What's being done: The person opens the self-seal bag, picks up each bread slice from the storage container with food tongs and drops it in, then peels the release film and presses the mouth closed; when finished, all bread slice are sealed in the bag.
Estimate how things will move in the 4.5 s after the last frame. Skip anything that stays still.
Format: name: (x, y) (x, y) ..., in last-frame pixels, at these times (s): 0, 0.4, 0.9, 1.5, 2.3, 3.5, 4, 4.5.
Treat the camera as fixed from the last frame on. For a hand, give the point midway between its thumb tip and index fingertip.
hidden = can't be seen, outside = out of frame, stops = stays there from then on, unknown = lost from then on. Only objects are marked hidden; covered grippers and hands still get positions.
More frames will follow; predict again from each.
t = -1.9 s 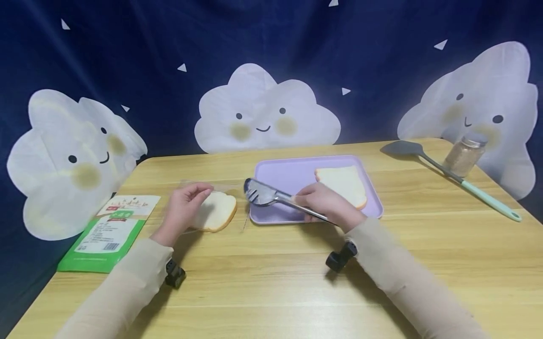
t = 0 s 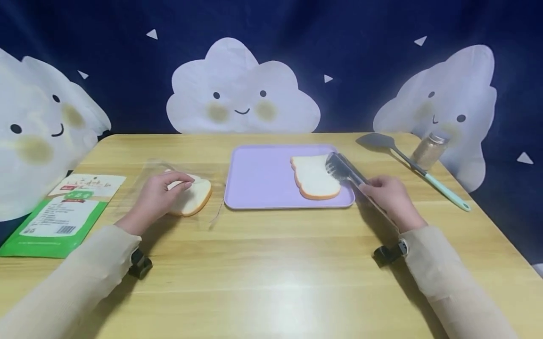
metal food tongs: (363, 187) (363, 186) (366, 187) (358, 185) (347, 176) (325, 196) (325, 195) (321, 190)
white bread slice: (316, 176) (316, 177) (316, 178) (309, 179) (297, 178) (289, 178) (289, 177) (280, 173)
right hand: (363, 188) (363, 187) (365, 187) (359, 186) (346, 175) (327, 200) (328, 197) (322, 195)

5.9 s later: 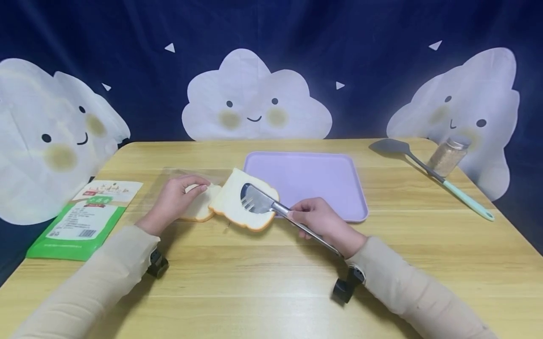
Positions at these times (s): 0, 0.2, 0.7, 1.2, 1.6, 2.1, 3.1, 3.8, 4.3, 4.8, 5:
metal food tongs: (288, 215) (285, 217) (286, 221) (290, 217) (285, 215) (287, 213) (271, 203) (265, 201) (267, 202) (261, 199) (259, 201)
white bread slice: (243, 201) (241, 203) (243, 210) (246, 206) (241, 207) (240, 206) (228, 200) (222, 199) (224, 204) (219, 197) (217, 200)
right hand: (288, 218) (285, 221) (287, 225) (290, 222) (286, 220) (288, 217) (269, 205) (265, 202) (268, 201) (262, 200) (259, 202)

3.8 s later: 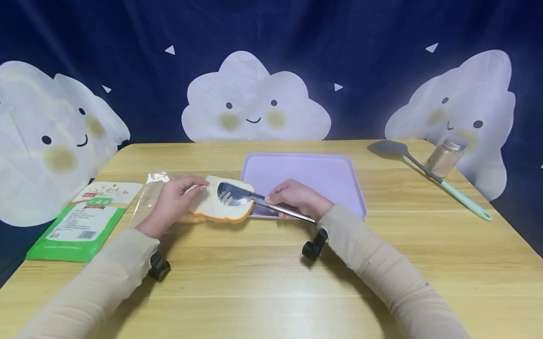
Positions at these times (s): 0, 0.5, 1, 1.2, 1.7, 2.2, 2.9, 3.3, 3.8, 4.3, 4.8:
metal food tongs: (265, 202) (267, 202) (260, 199) (258, 202) (253, 201) (246, 202) (234, 201) (226, 200) (220, 201) (221, 202) (235, 200)
white bread slice: (222, 200) (224, 204) (219, 198) (217, 200) (212, 200) (205, 201) (192, 202) (185, 201) (179, 202) (180, 202) (185, 203)
right hand: (265, 203) (268, 202) (261, 201) (259, 202) (252, 202) (245, 202) (231, 202) (224, 202) (219, 204) (219, 204) (229, 201)

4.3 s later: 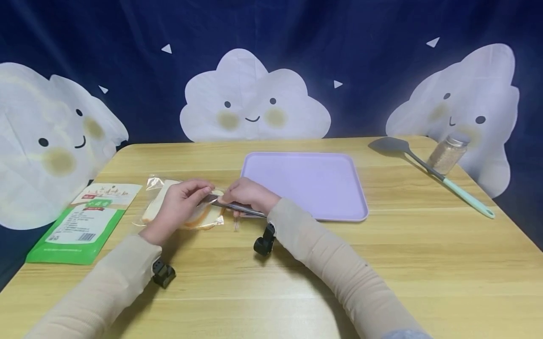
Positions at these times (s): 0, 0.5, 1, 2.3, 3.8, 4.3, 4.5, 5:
metal food tongs: (220, 202) (234, 201) (253, 199) (338, 195) (422, 196) (417, 199) stops
left hand: (209, 188) (202, 183) (200, 182) (213, 190) (213, 193) (213, 193) (214, 192) (215, 168)
right hand: (218, 204) (228, 202) (252, 200) (335, 197) (418, 195) (414, 194) (412, 194) (415, 178)

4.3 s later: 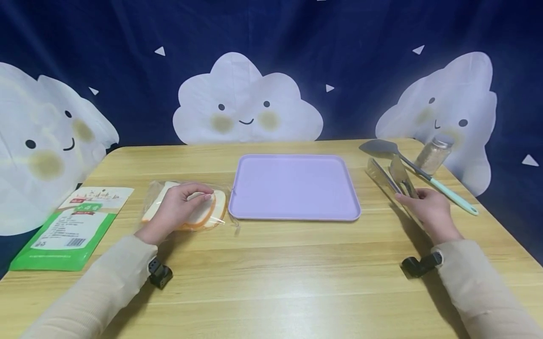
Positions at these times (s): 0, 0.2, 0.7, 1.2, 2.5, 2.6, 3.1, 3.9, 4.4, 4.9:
white bread slice: (208, 209) (208, 209) (208, 209) (208, 209) (208, 209) (208, 209) (207, 208) (203, 216) (207, 220) (211, 220)
white bread slice: (184, 205) (184, 205) (184, 205) (184, 205) (184, 205) (184, 205) (185, 206) (181, 213) (183, 216) (187, 217)
left hand: (208, 195) (209, 194) (210, 170) (223, 174) (221, 184) (222, 184) (215, 178) (212, 171) (220, 172) (223, 175)
right hand: (403, 193) (402, 193) (405, 178) (378, 179) (320, 178) (317, 178) (305, 177) (256, 172) (235, 170) (234, 174)

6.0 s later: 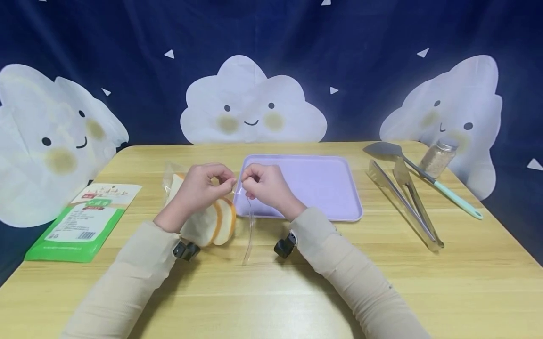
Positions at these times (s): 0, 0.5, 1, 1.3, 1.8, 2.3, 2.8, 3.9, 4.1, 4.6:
left hand: (231, 182) (232, 180) (228, 176) (227, 177) (230, 179) (228, 175) (221, 175) (232, 182) (231, 179) (232, 175)
right hand: (244, 183) (244, 180) (246, 175) (239, 177) (234, 176) (239, 178) (237, 172) (237, 182) (238, 179) (241, 176)

